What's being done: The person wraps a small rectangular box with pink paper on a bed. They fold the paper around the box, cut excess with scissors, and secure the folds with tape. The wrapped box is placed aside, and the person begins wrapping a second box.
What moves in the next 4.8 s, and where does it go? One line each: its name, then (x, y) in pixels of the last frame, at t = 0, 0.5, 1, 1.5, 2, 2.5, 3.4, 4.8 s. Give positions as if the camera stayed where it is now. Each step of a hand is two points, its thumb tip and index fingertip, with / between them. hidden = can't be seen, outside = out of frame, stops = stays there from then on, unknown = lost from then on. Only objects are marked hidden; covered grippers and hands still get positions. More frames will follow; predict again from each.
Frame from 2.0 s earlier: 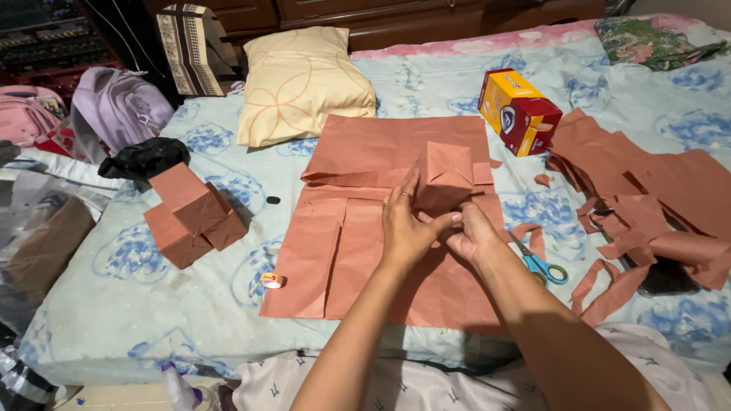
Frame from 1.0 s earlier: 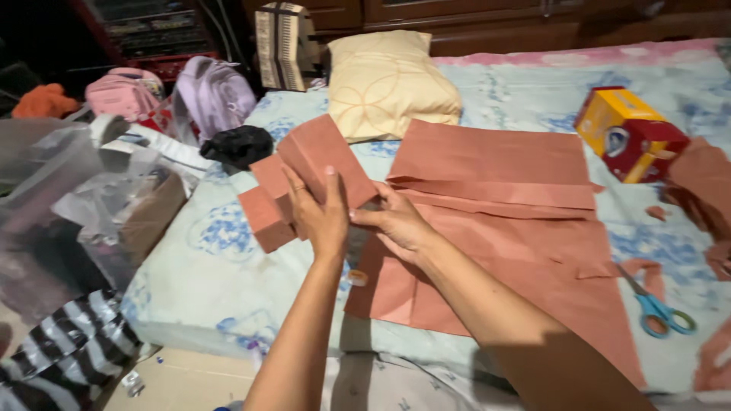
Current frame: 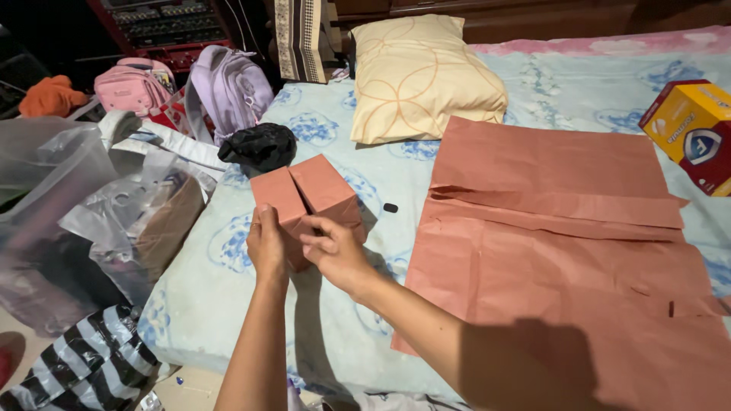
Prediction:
small box wrapped in pink paper: (280, 203) (297, 205) stops
large pink wrapping paper sheet: (560, 251) (560, 251) (560, 251) (560, 251) (589, 234) (619, 236) (585, 233) (597, 232)
left hand: (264, 208)/(272, 210) (378, 195)/(361, 191) (563, 283)/(538, 244) (581, 260)/(552, 232) (571, 262)/(560, 237) (523, 257)/(504, 224) (533, 222)/(520, 222) (503, 244)/(488, 219)
right hand: (307, 251)/(303, 218) (417, 234)/(410, 220) (604, 282)/(610, 251) (655, 268)/(657, 246) (647, 273)/(684, 242) (717, 258)/outside (634, 280)/(631, 257) (650, 263)/(658, 242)

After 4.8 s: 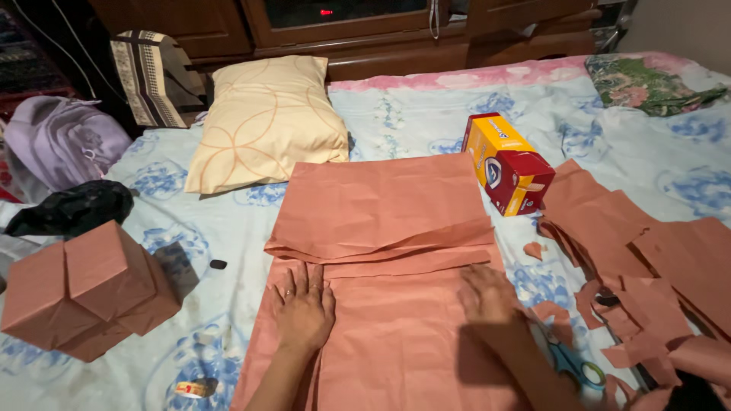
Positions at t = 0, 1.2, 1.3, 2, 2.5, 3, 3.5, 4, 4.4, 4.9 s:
yellow and red Formula box: (507, 163) (512, 128) (489, 138) (443, 305) (432, 313) (424, 332) (427, 334) (423, 355) (423, 344) (427, 332)
large pink wrapping paper sheet: (386, 276) (386, 276) (386, 276) (382, 253) (370, 274) (368, 303) (370, 305) (348, 300) stops
left hand: (330, 289)/(317, 263) (387, 270)/(370, 252) (388, 269)/(368, 251) (302, 300)/(303, 306) (322, 317)/(319, 319) (282, 286)/(276, 293) (265, 288)/(265, 293) (303, 310)/(315, 316) (376, 276)/(362, 259) (369, 297)/(378, 272)
right hand: (460, 287)/(466, 265) (523, 168)/(562, 160) (530, 190)/(547, 189) (516, 282)/(502, 286) (502, 285)/(485, 290) (491, 294)/(471, 298) (494, 295)/(477, 300) (489, 331)/(485, 344) (439, 359)/(432, 323) (447, 349)/(445, 322)

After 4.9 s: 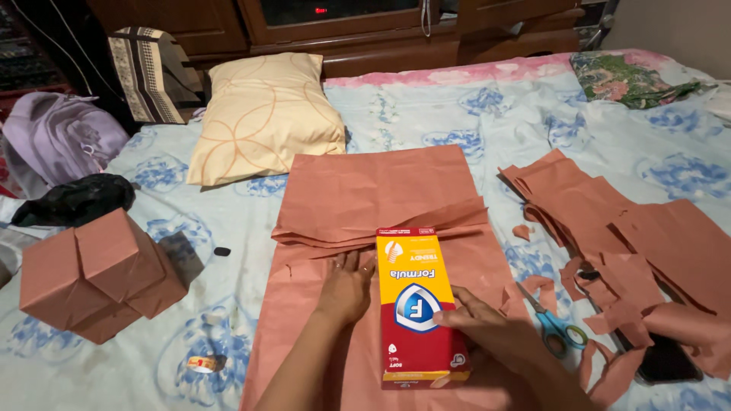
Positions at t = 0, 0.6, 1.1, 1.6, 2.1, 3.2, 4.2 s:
yellow and red Formula box: (419, 305) (425, 311) (420, 310) (416, 315) (433, 296) hidden hidden
large pink wrapping paper sheet: (365, 251) (381, 222) (362, 238) (361, 258) (362, 247) (402, 203) (419, 202)
left hand: (364, 279)/(372, 256) (366, 243)/(367, 208) (363, 260)/(370, 236) (356, 293)/(339, 266) (307, 241)/(298, 218) (291, 285)/(304, 254) (319, 278)/(318, 265)
right hand: (438, 316)/(435, 297) (441, 325)/(448, 294) (436, 321)/(445, 300) (435, 325)/(438, 308) (463, 301)/(452, 285) (460, 268)/(456, 269) (474, 221)/(466, 226)

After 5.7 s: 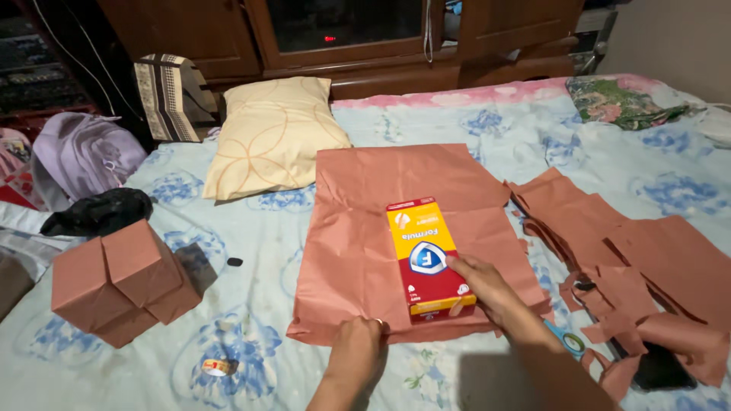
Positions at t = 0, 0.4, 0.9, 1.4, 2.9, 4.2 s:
left hand: (382, 335)/(385, 338) (414, 353)/(401, 298) (413, 361)/(392, 304) (403, 354)/(392, 317) (426, 252)/(420, 228) (424, 334)/(423, 259)
right hand: (451, 260)/(440, 262) (451, 258)/(443, 264) (444, 261)/(443, 275) (445, 261)/(441, 274) (443, 269)/(439, 285) (520, 291)/(536, 286)

